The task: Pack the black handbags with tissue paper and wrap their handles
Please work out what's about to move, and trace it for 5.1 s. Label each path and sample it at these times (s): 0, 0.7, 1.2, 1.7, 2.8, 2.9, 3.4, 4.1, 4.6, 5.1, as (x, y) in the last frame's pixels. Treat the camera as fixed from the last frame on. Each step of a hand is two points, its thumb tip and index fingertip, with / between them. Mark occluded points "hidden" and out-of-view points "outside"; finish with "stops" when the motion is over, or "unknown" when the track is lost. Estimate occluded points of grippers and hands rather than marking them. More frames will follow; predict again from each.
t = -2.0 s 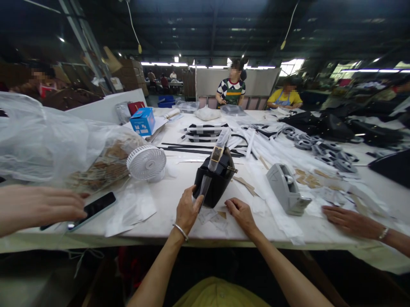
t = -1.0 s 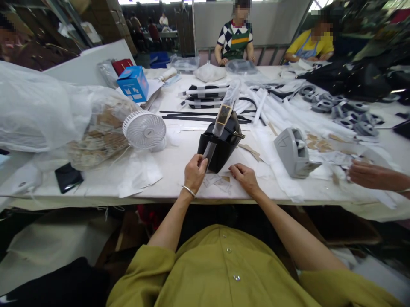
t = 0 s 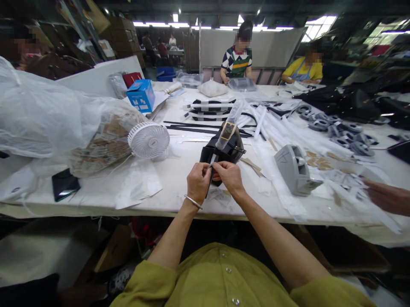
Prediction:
left hand: (210, 168)/(210, 168) (214, 177)/(217, 167) (208, 174)/(206, 176) (216, 199)/(212, 198) (216, 160)/(215, 164) (216, 160)/(215, 164) (216, 164)/(215, 168) stops
right hand: (212, 163)/(212, 167) (212, 161)/(216, 169) (213, 160)/(215, 168) (214, 159)/(216, 168) (213, 170)/(214, 174) (212, 170)/(214, 174) (214, 173)/(215, 178) (309, 171)/(309, 176) (328, 174)/(331, 179) (316, 193)/(319, 198)

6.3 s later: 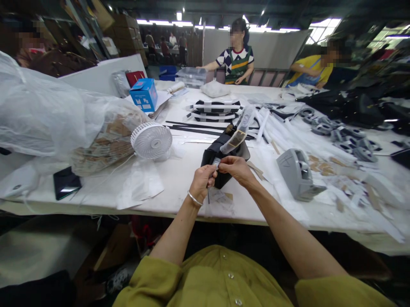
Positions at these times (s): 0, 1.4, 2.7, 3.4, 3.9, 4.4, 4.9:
left hand: (218, 164)/(215, 170) (214, 167)/(208, 162) (216, 163)/(215, 166) (209, 208)/(208, 215) (233, 203)/(236, 200) (224, 186)/(226, 168) (211, 163)/(204, 148)
right hand: (218, 166)/(220, 165) (216, 163)/(218, 163) (216, 163)/(219, 166) (215, 160)/(218, 162) (249, 130)/(252, 119) (241, 127)/(240, 128) (245, 154)/(246, 152)

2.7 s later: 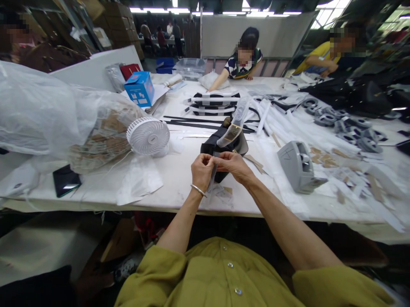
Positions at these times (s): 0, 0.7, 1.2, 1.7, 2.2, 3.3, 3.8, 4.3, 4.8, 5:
black handbag with wrapped handle: (224, 148) (223, 153) (223, 153) (221, 148) (220, 145) (216, 145) stops
gray tape dispenser: (299, 167) (299, 167) (299, 167) (299, 167) (299, 167) (299, 167) (299, 167) (299, 167) (296, 160) (290, 162)
left hand: (214, 158)/(213, 161) (208, 203)/(207, 209) (231, 198)/(234, 194) (222, 180)/(225, 162) (209, 158)/(202, 143) (230, 160)/(228, 166) (222, 159)/(221, 163) (222, 166)/(220, 168) stops
right hand: (213, 158)/(217, 160) (213, 155)/(216, 157) (247, 123)/(250, 111) (240, 119)/(239, 122) (243, 148)/(245, 146) (215, 173)/(215, 180) (265, 170)/(263, 171) (355, 171)/(350, 175) (310, 180)/(301, 181) (320, 173)/(316, 174)

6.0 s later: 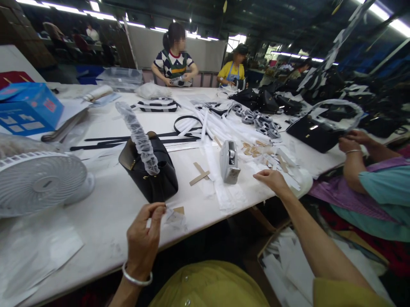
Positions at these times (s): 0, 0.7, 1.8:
translucent white wrapping strip: (252, 180) (187, 251) (139, 257)
left hand: (167, 207)/(167, 206) (184, 216)/(190, 215) (142, 230)/(144, 238)
right hand: (254, 176)/(257, 179) (199, 230)/(201, 234) (155, 207)/(163, 209)

